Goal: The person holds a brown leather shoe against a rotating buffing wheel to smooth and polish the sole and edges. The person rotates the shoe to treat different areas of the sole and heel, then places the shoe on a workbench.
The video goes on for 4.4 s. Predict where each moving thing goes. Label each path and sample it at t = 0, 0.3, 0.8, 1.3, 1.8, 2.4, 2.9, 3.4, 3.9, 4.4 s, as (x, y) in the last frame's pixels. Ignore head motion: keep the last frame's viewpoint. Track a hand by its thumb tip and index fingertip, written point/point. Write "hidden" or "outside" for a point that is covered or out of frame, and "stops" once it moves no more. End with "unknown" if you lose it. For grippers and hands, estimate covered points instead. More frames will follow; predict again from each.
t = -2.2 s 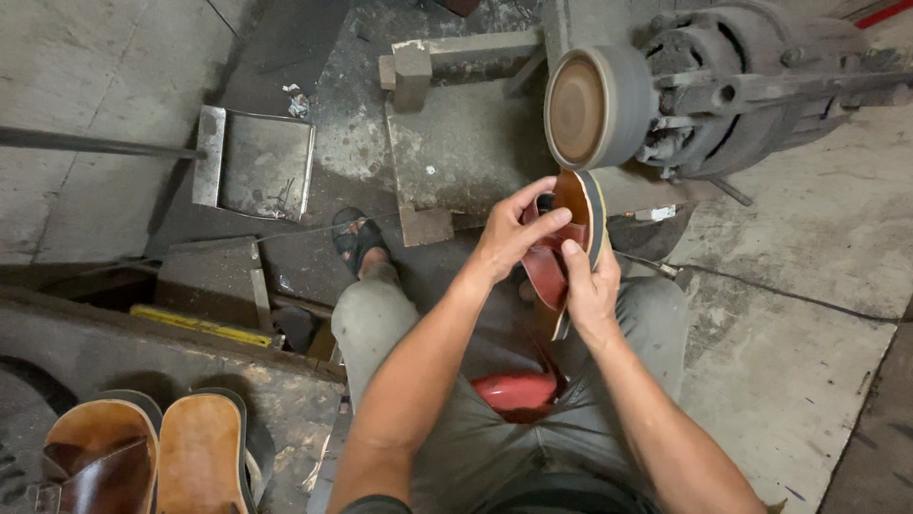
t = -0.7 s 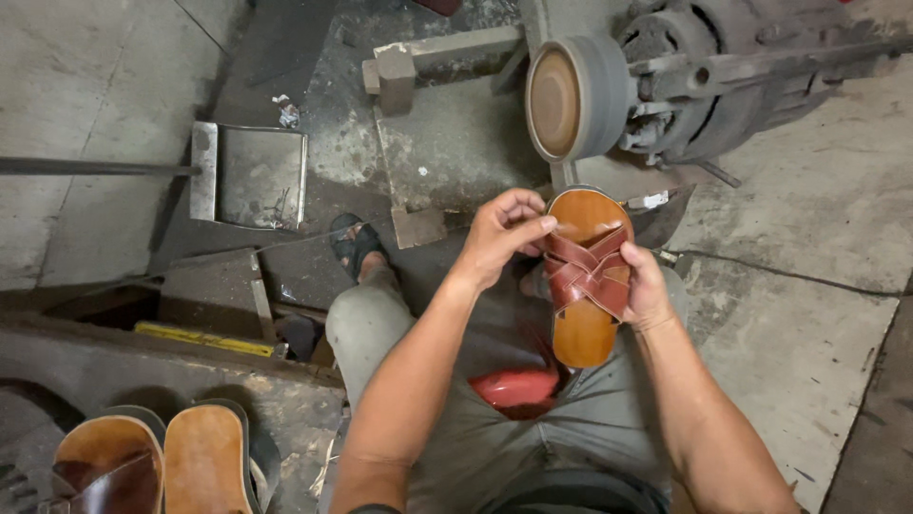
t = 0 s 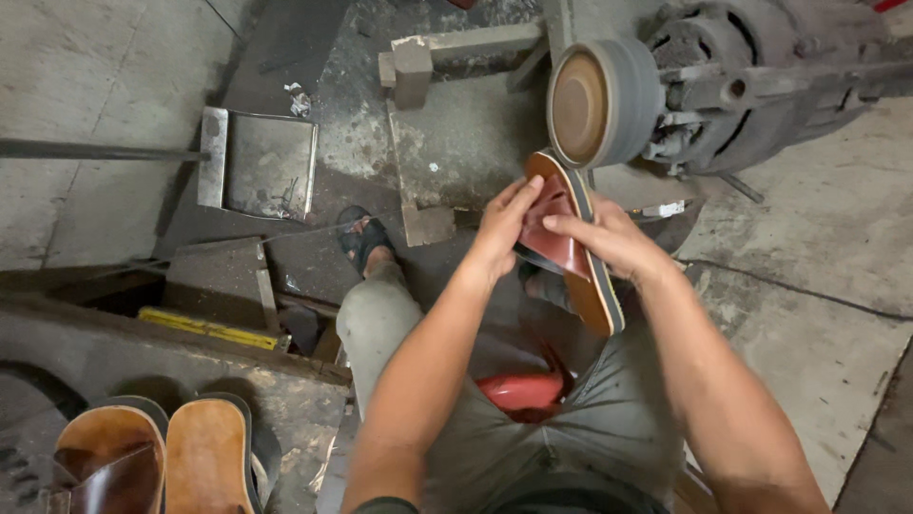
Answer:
reddish-brown woven leather sandal: (569, 243) (570, 223) (567, 241) (571, 251) (559, 248) (557, 245) (567, 250) (559, 226) (560, 242) (563, 243)
left hand: (546, 175)/(535, 174) (532, 158)/(530, 164) (550, 180)/(534, 172) (572, 213)/(552, 174) (575, 197)/(558, 185) (573, 195)/(556, 178) (583, 211)/(567, 187) (543, 159)/(542, 172) (561, 178)/(546, 177) (575, 199)/(558, 178)
right hand: (535, 215)/(550, 202) (530, 184)/(542, 184) (548, 215)/(560, 220) (562, 255)/(566, 235) (562, 206)/(556, 218) (561, 198)/(562, 223) (570, 228)/(572, 205) (518, 167)/(533, 184) (547, 196)/(557, 213) (558, 223)/(563, 221)

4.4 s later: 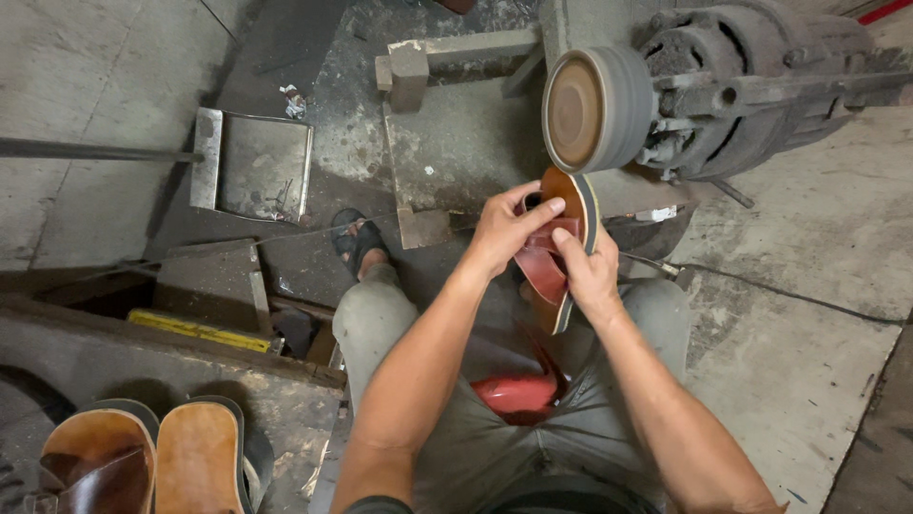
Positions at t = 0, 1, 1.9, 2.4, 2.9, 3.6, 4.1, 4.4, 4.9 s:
reddish-brown woven leather sandal: (559, 247) (567, 251) (551, 240) (563, 236) (554, 241) (560, 241) (553, 241) (542, 234) (551, 231)
left hand: (571, 204)/(554, 183) (568, 206)/(559, 198) (556, 194)/(542, 182) (574, 211)/(559, 185) (544, 184)/(537, 185) (561, 204)/(547, 185) (557, 213)/(549, 194) (547, 187)/(539, 181) (554, 195)/(546, 181)
right hand: (555, 228)/(559, 225) (559, 225)/(570, 248) (556, 211)/(567, 233) (570, 226)/(577, 241) (536, 213)/(548, 217) (556, 235)/(560, 232) (559, 217)/(568, 232) (542, 188)/(558, 209) (560, 195)/(572, 227)

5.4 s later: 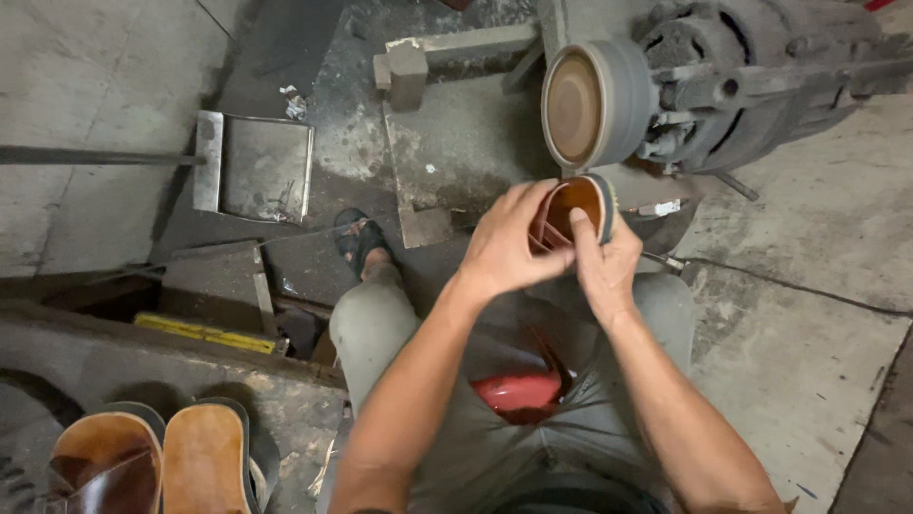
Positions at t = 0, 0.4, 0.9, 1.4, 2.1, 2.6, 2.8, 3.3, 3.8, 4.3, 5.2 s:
reddish-brown woven leather sandal: (569, 217) (545, 200) (549, 198) (556, 201) (543, 191) (548, 194) (554, 196) (565, 200) (547, 194) (559, 191) (552, 197)
left hand: (570, 251)/(553, 183) (549, 245)/(525, 174) (544, 242)/(528, 171) (537, 235)/(547, 175) (532, 229)/(525, 166) (532, 224)/(538, 174) (536, 226)/(545, 179) (547, 228)/(558, 187) (533, 232)/(533, 173) (545, 228)/(559, 187) (543, 240)/(532, 172)
right hand: (578, 204)/(577, 221) (543, 184)/(554, 204) (549, 192)/(558, 213) (561, 204)/(566, 214) (536, 180)/(551, 196) (553, 194)/(564, 211) (560, 200)/(570, 214) (570, 208)/(577, 220) (549, 187)/(558, 203) (569, 207)/(575, 212) (549, 191)/(561, 207)

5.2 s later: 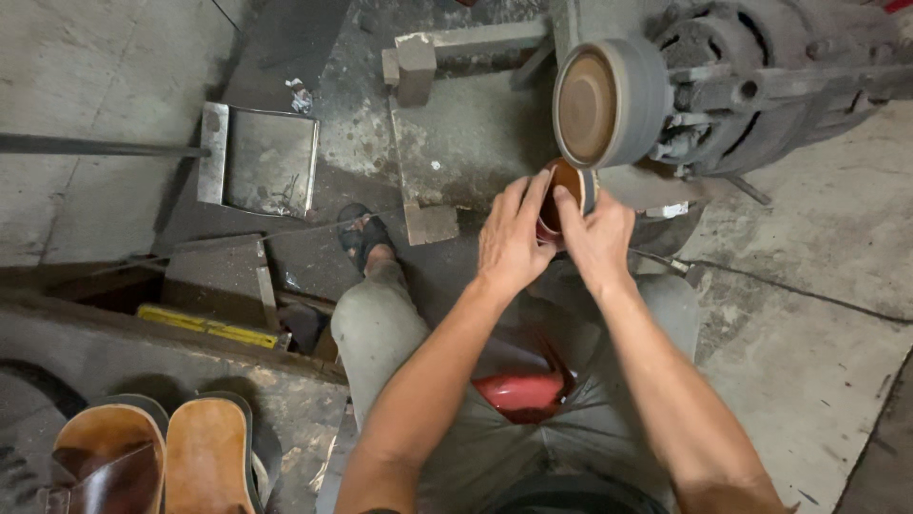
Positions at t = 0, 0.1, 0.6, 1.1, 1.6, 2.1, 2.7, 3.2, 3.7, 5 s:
reddish-brown woven leather sandal: (564, 197) (565, 198) (561, 188) (539, 177) (566, 182) (593, 239) (558, 365) (352, 438) (308, 395) (294, 450)
pair of dark brown cross-strap sandals: (165, 458) (165, 458) (165, 458) (165, 458) (165, 458) (165, 458) (165, 458) (165, 458) (178, 458) outside
left hand: (553, 240)/(544, 171) (551, 241)/(549, 174) (551, 221)/(572, 193) (533, 211)/(548, 169) (566, 229)/(588, 207) (542, 239)/(528, 241) (470, 411)/(472, 372) outside (164, 508)/(125, 488) outside
right hand: (561, 190)/(572, 206) (568, 196)/(573, 205) (576, 207)/(586, 209) (556, 184)/(563, 201) (591, 219)/(595, 219) (636, 260)/(645, 252) (626, 309)/(593, 289) (366, 386)/(365, 387) (304, 334)/(313, 315) (305, 392)/(300, 377)

